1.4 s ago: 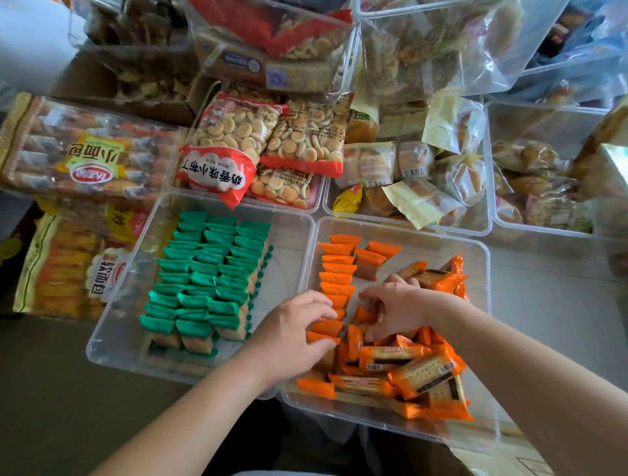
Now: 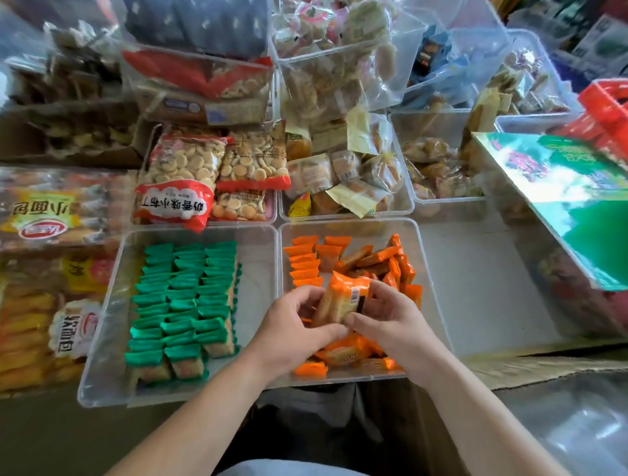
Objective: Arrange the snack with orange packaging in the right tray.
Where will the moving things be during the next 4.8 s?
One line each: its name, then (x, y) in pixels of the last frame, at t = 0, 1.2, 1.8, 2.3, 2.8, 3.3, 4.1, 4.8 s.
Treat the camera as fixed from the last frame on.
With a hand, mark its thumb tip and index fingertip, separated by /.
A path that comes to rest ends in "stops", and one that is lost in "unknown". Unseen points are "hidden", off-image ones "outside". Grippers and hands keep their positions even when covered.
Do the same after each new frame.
orange snack packet: (345, 299) (347, 311) (357, 323) (362, 324) (349, 279) (332, 263) stops
orange snack packet: (329, 302) (323, 297) (312, 277) (332, 318) (337, 275) (330, 253) stops
left hand: (347, 328)/(336, 298) (329, 317)/(322, 302) (303, 288)/(303, 262) (349, 335)/(344, 295) (338, 300)/(332, 265) (298, 281)/(295, 259) (306, 280)/(306, 261) (316, 293)/(317, 279)
right hand: (346, 316)/(350, 284) (357, 315)/(369, 305) (368, 311)/(352, 305) (342, 300)/(346, 262) (353, 286)/(346, 259) (328, 275)/(328, 251) (326, 274)/(344, 236) (348, 267)/(347, 239)

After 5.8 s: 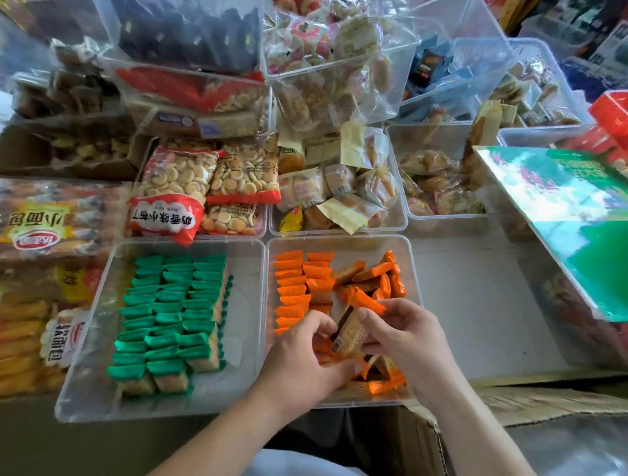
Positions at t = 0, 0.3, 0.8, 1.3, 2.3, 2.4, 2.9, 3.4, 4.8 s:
orange snack packet: (354, 324) (350, 321) (367, 333) (397, 327) (382, 322) (377, 322) (360, 317) (323, 290) (319, 282)
orange snack packet: (326, 345) (324, 336) (321, 323) (321, 310) (337, 326) (334, 325) (348, 333) (322, 305) (321, 297)
left hand: (361, 360)/(339, 329) (336, 346)/(348, 329) (343, 363)/(350, 359) (353, 314)/(339, 315) (329, 323)/(320, 304) (327, 325)/(315, 293) (330, 330)/(323, 302) (262, 338)/(261, 317) (291, 360)/(293, 355)
right hand: (361, 309)/(365, 307) (362, 317)/(361, 300) (374, 319)/(381, 307) (410, 315)/(417, 309) (391, 313)/(400, 307) (386, 313)/(394, 305) (348, 325)/(357, 302) (324, 309)/(325, 283) (331, 309)/(329, 289)

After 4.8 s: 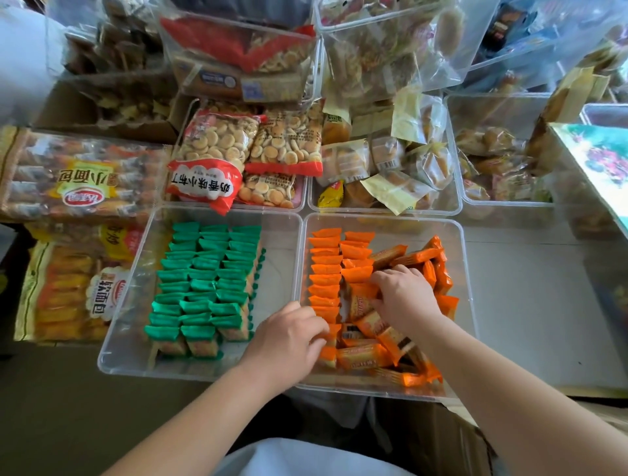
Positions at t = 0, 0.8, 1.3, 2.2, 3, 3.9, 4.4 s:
orange snack packet: (371, 323) (371, 324) (403, 322) (436, 319) (372, 334) (428, 334) (433, 327)
orange snack packet: (363, 356) (363, 356) (374, 350) (398, 341) (363, 317) (361, 303) (362, 291)
left hand: (324, 340)/(326, 335) (337, 337)/(340, 329) (368, 353)/(364, 328) (391, 357)/(399, 331) (376, 330)/(354, 313) (348, 309)/(361, 291) (344, 290)/(364, 282)
right hand: (368, 292)/(367, 271) (372, 320)/(361, 300) (412, 329)/(404, 304) (439, 327)/(433, 304) (384, 303)/(379, 292) (443, 309)/(446, 305) (449, 302)/(448, 297)

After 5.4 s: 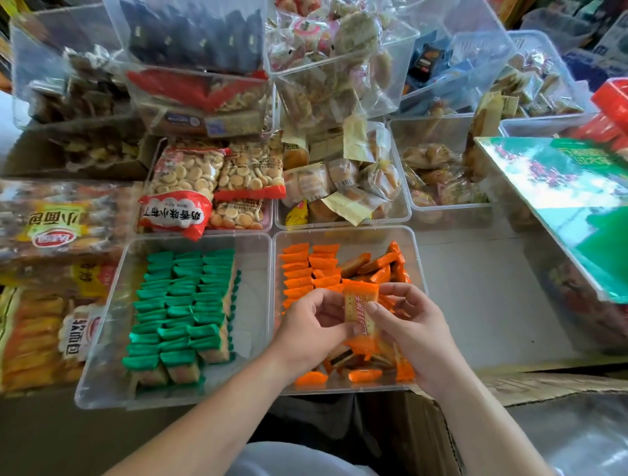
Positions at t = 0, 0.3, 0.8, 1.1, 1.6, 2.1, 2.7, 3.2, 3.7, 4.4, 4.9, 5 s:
orange snack packet: (360, 316) (324, 303) (333, 313) (331, 292) (334, 308) (334, 308) (334, 308) (334, 308) hidden hidden hidden hidden
orange snack packet: (378, 319) (372, 319) (393, 314) (395, 313) (370, 320) (354, 313) (408, 317) (364, 317) (332, 325) stops
orange snack packet: (342, 348) (342, 348) (342, 348) (342, 348) hidden hidden (360, 342) (319, 325) (265, 334) (265, 322) (318, 335) (324, 341)
left hand: (365, 326)/(354, 305) (320, 314)/(323, 295) (326, 315)/(334, 302) (324, 304)/(340, 305) (389, 349)/(376, 315) (350, 325)/(350, 302) (360, 347)/(356, 327) (324, 334)/(326, 321) (280, 341)/(278, 309) (279, 331)/(273, 305) (318, 348)/(313, 321) (313, 360)/(312, 334)
right hand: (368, 301)/(378, 288) (379, 308)/(383, 289) (395, 310)/(408, 307) (402, 303)/(413, 303) (364, 309)/(386, 307) (371, 316)/(368, 292) (412, 318)/(421, 311) (371, 316)/(371, 299) (345, 319)/(341, 304) (341, 313)/(340, 303) (345, 325)/(349, 308) (348, 331)/(351, 313)

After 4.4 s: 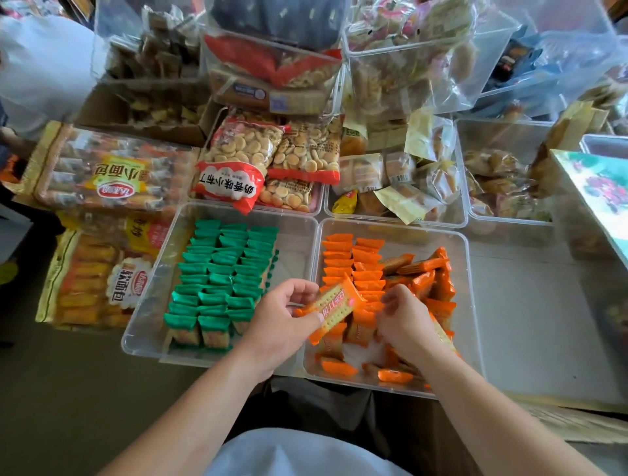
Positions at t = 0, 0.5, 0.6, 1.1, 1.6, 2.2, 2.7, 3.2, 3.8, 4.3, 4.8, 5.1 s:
orange snack packet: (331, 308) (387, 332) (387, 338) (372, 338) (372, 338) (372, 338) (372, 338) (372, 338) (372, 338) hidden hidden hidden
orange snack packet: (391, 376) (391, 376) (391, 376) (392, 374) (385, 351) (385, 344) (370, 344) (368, 351) stops
left hand: (321, 317)/(319, 290) (356, 342)/(355, 313) (348, 352)/(349, 326) (333, 344)/(337, 332) (344, 343)/(350, 338) (375, 347)/(386, 331) (332, 320)/(338, 306) (345, 365)/(339, 322) (338, 333)/(342, 317) (407, 284)/(406, 265) (401, 285)/(400, 271) (407, 271)/(406, 274)
right hand: (381, 311)/(381, 301) (387, 323)/(394, 308) (387, 330)/(393, 313) (383, 358)/(390, 347) (396, 325)/(387, 327) (392, 345)/(381, 308) (380, 345)/(378, 325) (375, 341)/(379, 322) (370, 325)/(380, 324) (441, 280)/(437, 277) (446, 269)/(424, 248) (443, 267)/(428, 256)

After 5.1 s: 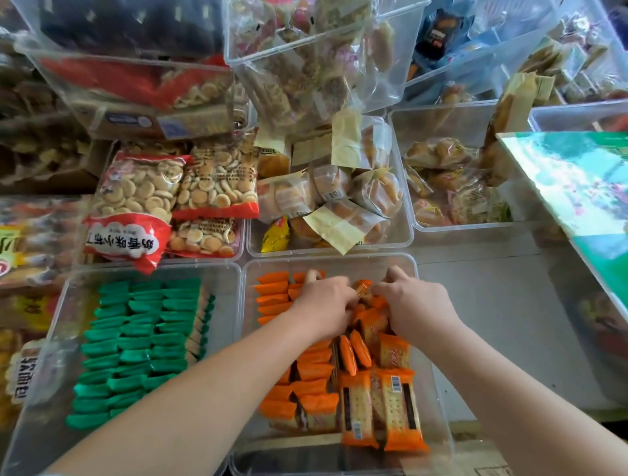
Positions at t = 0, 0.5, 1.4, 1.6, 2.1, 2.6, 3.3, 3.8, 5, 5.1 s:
orange snack packet: (359, 291) (351, 288) (267, 330) stops
orange snack packet: hidden hidden (357, 312) (357, 312) (357, 312) (377, 305) (359, 344) (340, 409) (505, 417) (501, 414)
left hand: (352, 307)/(353, 309) (337, 309)/(339, 315) (343, 355)/(342, 331) (335, 356)/(336, 308) (298, 346)/(302, 335) (364, 317)/(369, 296) (362, 363)/(353, 337) (333, 403)/(348, 400) (434, 403)/(408, 380) (426, 394)/(410, 396)
right hand: (390, 299)/(374, 286) (375, 308)/(378, 290) (392, 345)/(381, 332) (373, 351)/(362, 333) (342, 360)/(337, 333) (420, 361)/(417, 347) (392, 421)/(374, 382) (388, 429)/(384, 412) (510, 403)/(517, 379) (510, 400)/(517, 377)

